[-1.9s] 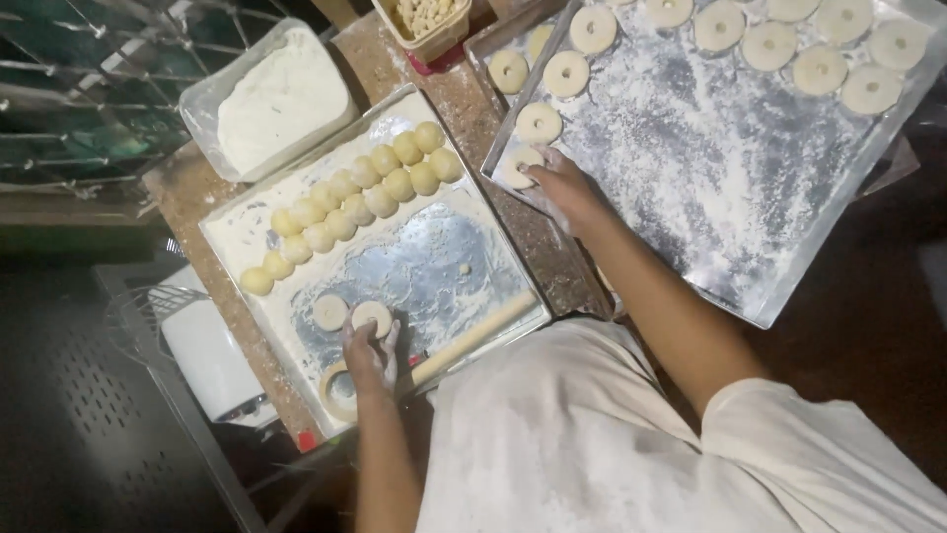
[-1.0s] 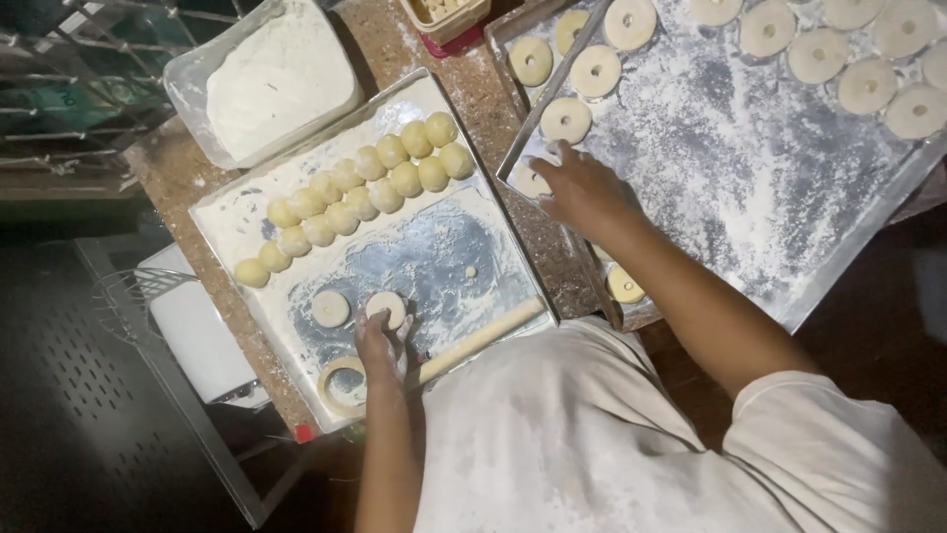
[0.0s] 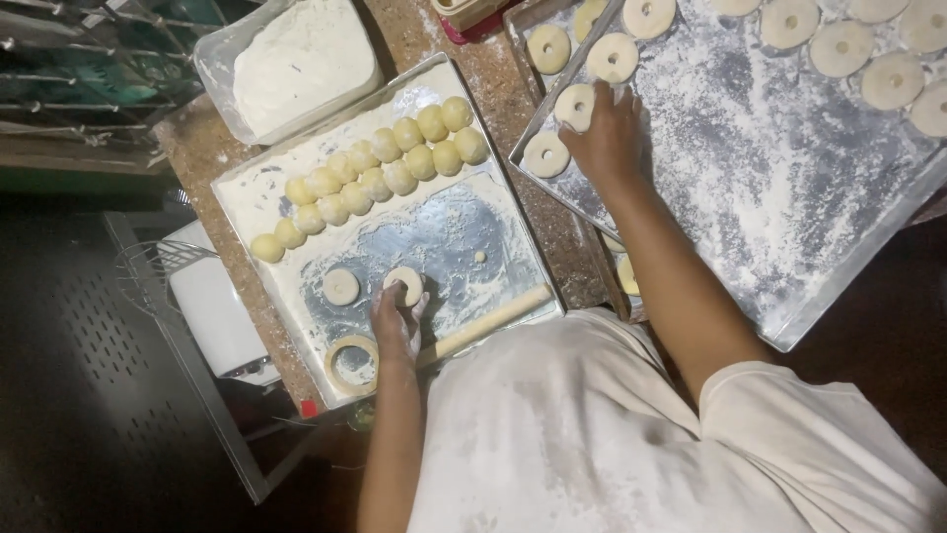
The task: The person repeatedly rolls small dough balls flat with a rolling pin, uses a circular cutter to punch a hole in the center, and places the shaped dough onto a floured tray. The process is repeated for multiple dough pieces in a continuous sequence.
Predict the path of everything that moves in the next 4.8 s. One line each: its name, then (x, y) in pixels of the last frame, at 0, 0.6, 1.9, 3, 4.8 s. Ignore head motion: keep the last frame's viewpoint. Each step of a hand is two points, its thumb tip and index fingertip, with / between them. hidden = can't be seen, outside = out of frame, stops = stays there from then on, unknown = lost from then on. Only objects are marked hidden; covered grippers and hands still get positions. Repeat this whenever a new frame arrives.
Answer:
dough ring: (402, 286) (420, 272) (687, 33) hidden (689, 45)
dough ring: (340, 286) (340, 286) (340, 286) (355, 289) (309, 311)
left hand: (399, 284)/(392, 275) (398, 268)/(408, 269) (417, 264)/(415, 253) (353, 290)/(337, 280) (292, 313)/(297, 301)
right hand: (562, 128)/(599, 86) (528, 193)/(531, 170) (670, 50)/(693, 6) (465, 295)/(461, 269) unknown

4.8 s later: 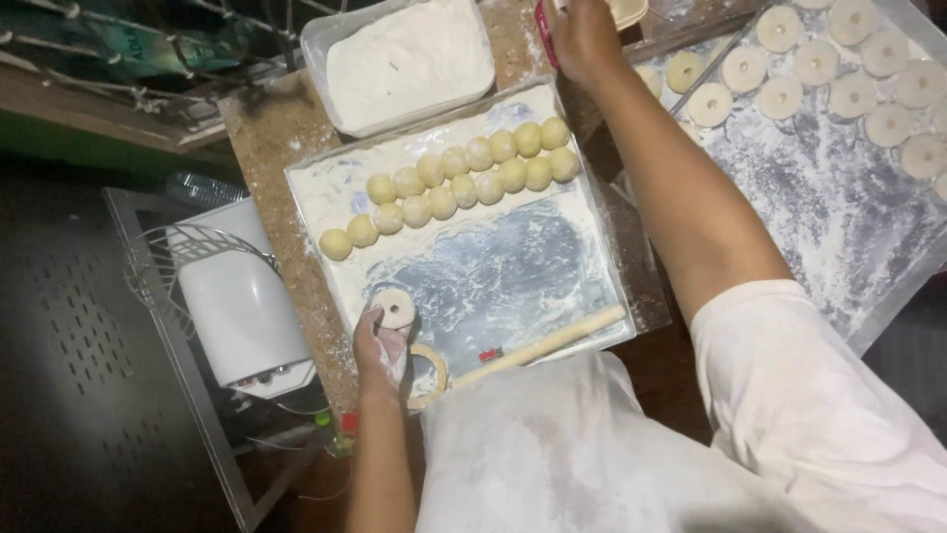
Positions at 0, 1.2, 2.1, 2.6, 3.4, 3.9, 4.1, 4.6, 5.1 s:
dough ring: (392, 309) (744, 143) stops
dough ball: (382, 188) (382, 188) (384, 182) (357, 201) (395, 101) (405, 184) (419, 210) (451, 266) (451, 266)
dough ball: (407, 181) (407, 181) (407, 181) (390, 182) (424, 76) (454, 148) (461, 180) (479, 252) (490, 259)
dough ball: (431, 169) (431, 169) (431, 169) (431, 169) (431, 169) (431, 169) (431, 169) (422, 165) (377, 168)
left hand: (383, 310)/(383, 298) (557, 254)/(529, 237) (426, 195)/(401, 176) (375, 197)/(355, 186) (401, 100)/(387, 82) (404, 171)/(400, 147) (453, 266)/(455, 247) (435, 175)/(413, 153) (394, 161)/(364, 137)

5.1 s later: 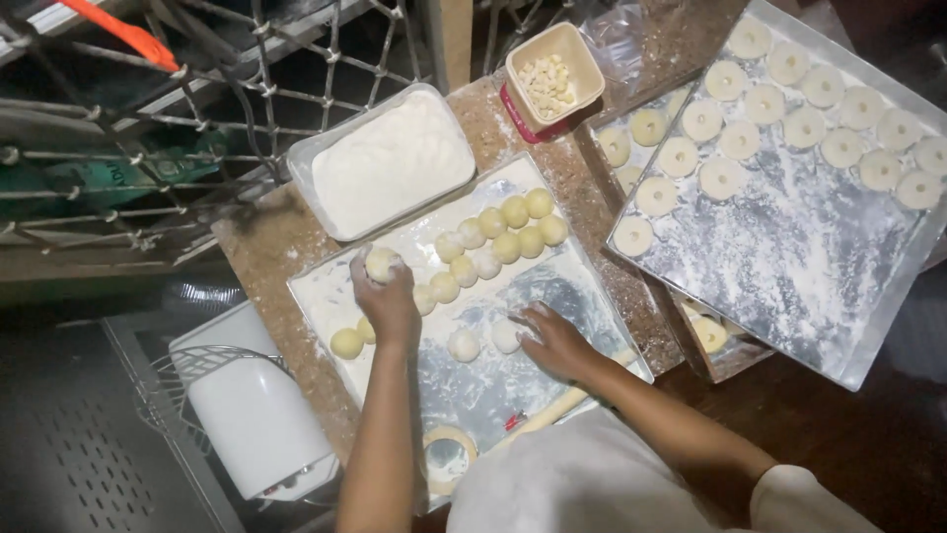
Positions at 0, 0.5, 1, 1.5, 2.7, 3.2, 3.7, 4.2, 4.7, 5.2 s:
dough ball: (465, 345) (465, 345) (465, 345) (465, 345) (490, 358) (488, 359) (491, 356) (491, 356) (491, 356) (503, 349)
dough ball: (506, 335) (512, 330) (509, 332) hidden (540, 336) (533, 330) (533, 324) (536, 319) stops
dough ball: (382, 265) (370, 171) (396, 165) (416, 377) (434, 381) (434, 381) (429, 377) (442, 381) (445, 382) (446, 391)
left hand: (400, 263)/(368, 244) (391, 171)/(371, 163) (416, 175)/(408, 159) (452, 397)/(426, 375) (496, 377)/(497, 353) (491, 376)/(494, 351) (473, 404)/(455, 362) (447, 413)/(447, 375) (449, 403)/(450, 370) (507, 380)/(514, 350)
right hand: (519, 338)/(519, 314) (551, 329)/(552, 304) (524, 357)/(511, 332) (515, 360)/(496, 339) (561, 358)/(541, 338) (544, 346)/(531, 328) (544, 353)/(527, 319) (551, 335)/(534, 313) (553, 335)/(535, 316) (560, 338)/(539, 315)

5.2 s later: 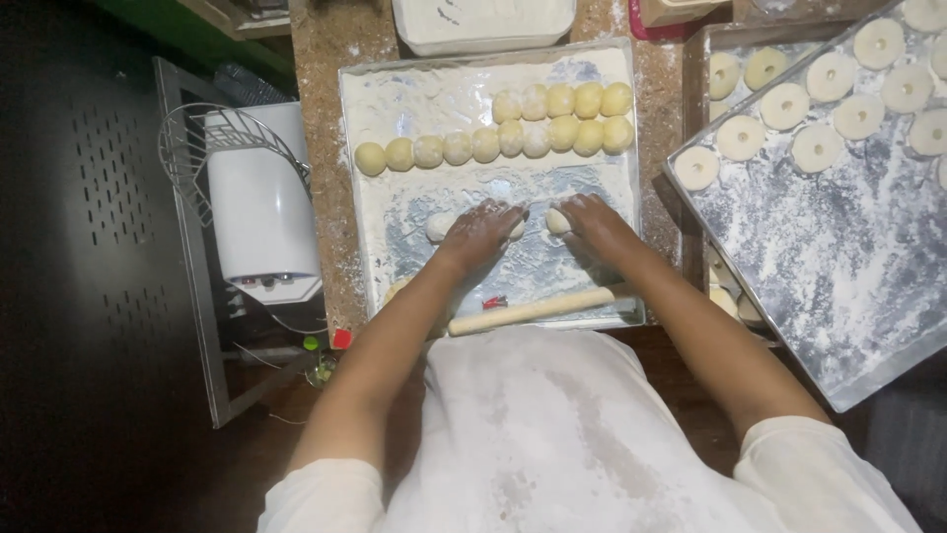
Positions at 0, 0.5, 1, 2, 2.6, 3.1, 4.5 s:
wooden rolling pin: (536, 309) (536, 309) (534, 309) (510, 224) (519, 250) (514, 244) (521, 292)
left hand: (503, 243)/(522, 218) (497, 249)/(497, 204) (449, 254)/(451, 214) (465, 213)/(451, 171) (436, 242)/(449, 219) (482, 238)/(463, 202) (437, 226)/(430, 221)
right hand: (570, 239)/(560, 208) (565, 252)/(570, 203) (595, 315)/(594, 285) (547, 199)/(565, 158) (555, 227)/(576, 188) (546, 218)/(575, 181) (576, 226)/(567, 193)

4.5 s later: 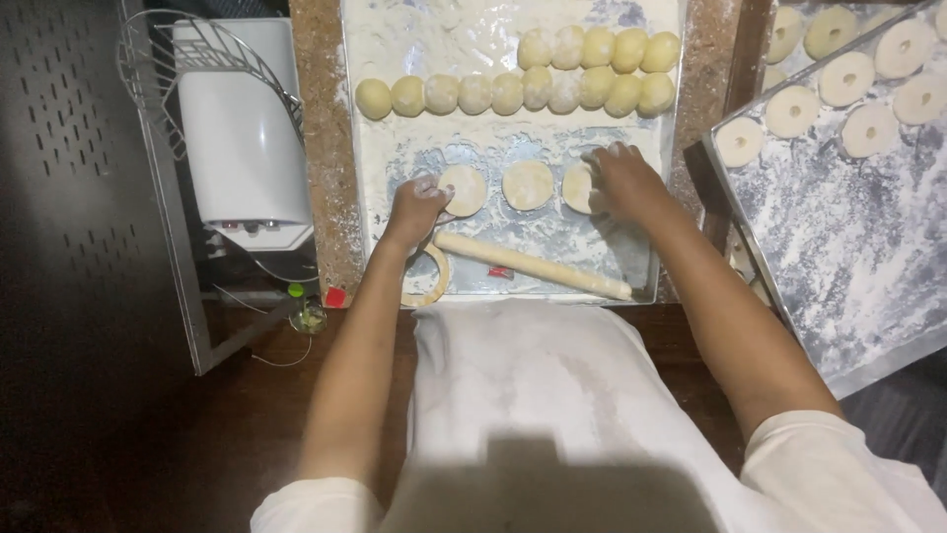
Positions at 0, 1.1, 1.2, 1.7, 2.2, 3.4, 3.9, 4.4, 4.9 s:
dough ball: (582, 187) (613, 181) stops
dough ball: (462, 190) (479, 174) stops
wooden rolling pin: (533, 265) (529, 212) (532, 185) (529, 190) (523, 246) (538, 219) (539, 221) (533, 251) (533, 285)
circular ring cutter: (419, 275) (419, 275) (419, 275) (419, 275) (419, 275) (419, 275) (419, 275) (413, 256) (449, 173)
left hand: (448, 187)/(439, 179) (471, 222)/(473, 206) (480, 214)/(471, 180) (495, 218)/(470, 147) (468, 197)/(458, 165) (471, 230)/(475, 216) (490, 251)/(473, 184) (446, 301)/(415, 249) (478, 214)/(447, 158)
right hand: (599, 200)/(593, 163) (602, 239)/(598, 214) (590, 211)/(596, 178) (561, 201)/(604, 153) (599, 208)/(612, 167) (610, 245)/(611, 229) (573, 243)/(612, 199) (611, 280)/(618, 257) (579, 277)/(593, 274)

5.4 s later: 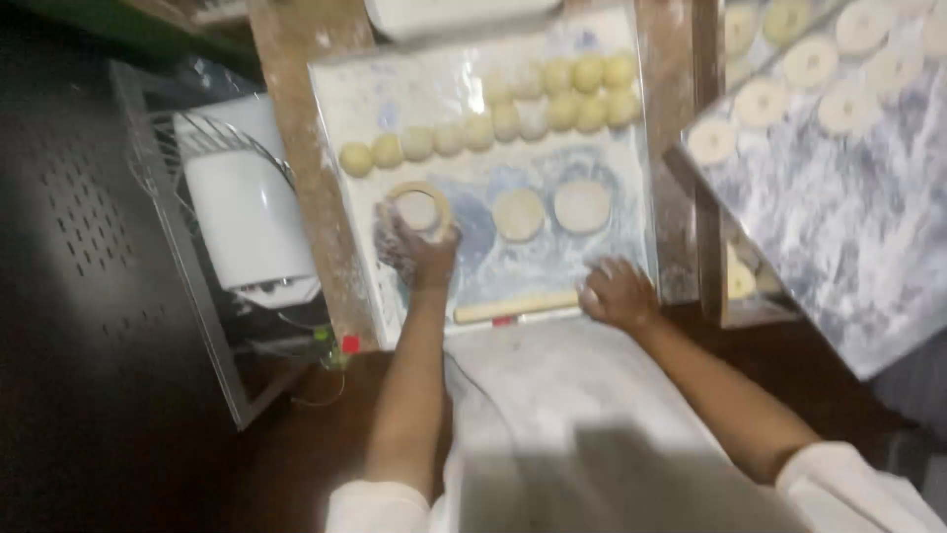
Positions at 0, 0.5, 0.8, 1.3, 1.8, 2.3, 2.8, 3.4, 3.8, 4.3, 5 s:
dough ball: (518, 215) (518, 215) (518, 215) (500, 206) (461, 250) (483, 214) stops
dough ball: (582, 206) (582, 206) (582, 206) (582, 206) (582, 206) (609, 236) (607, 245) (589, 213) (637, 181) (574, 208) (604, 219)
dough ball: (417, 210) (417, 250) (411, 261) (411, 242) stops
wooden rolling pin: (536, 303) (532, 325) (534, 341) (539, 316) (528, 359) (552, 329) (534, 333) (528, 336) (541, 309) (527, 336) (543, 347)
circular ring cutter: (417, 213) (422, 252) (432, 261) (498, 205) (463, 253) (598, 239) (589, 250) (572, 217) (615, 186) (556, 214) (591, 229)
left hand: (464, 250)/(415, 221) (467, 258)/(408, 231) (474, 251)/(415, 230) (520, 261)/(496, 225) (516, 249)/(480, 204) (588, 278)/(592, 226) (574, 282)/(582, 230) (595, 246)/(589, 183) (590, 241)/(601, 202) (573, 257)/(562, 203) (619, 250)/(603, 185)
right hand: (583, 313)/(594, 304) (581, 318)/(590, 311) (583, 311)/(595, 308) (580, 321)/(588, 312) (587, 309)/(602, 301) (581, 310)/(595, 304) (582, 313)/(590, 309) (589, 298)/(600, 295) (560, 326)/(561, 316) (565, 322)/(572, 316) (583, 305)/(591, 288)

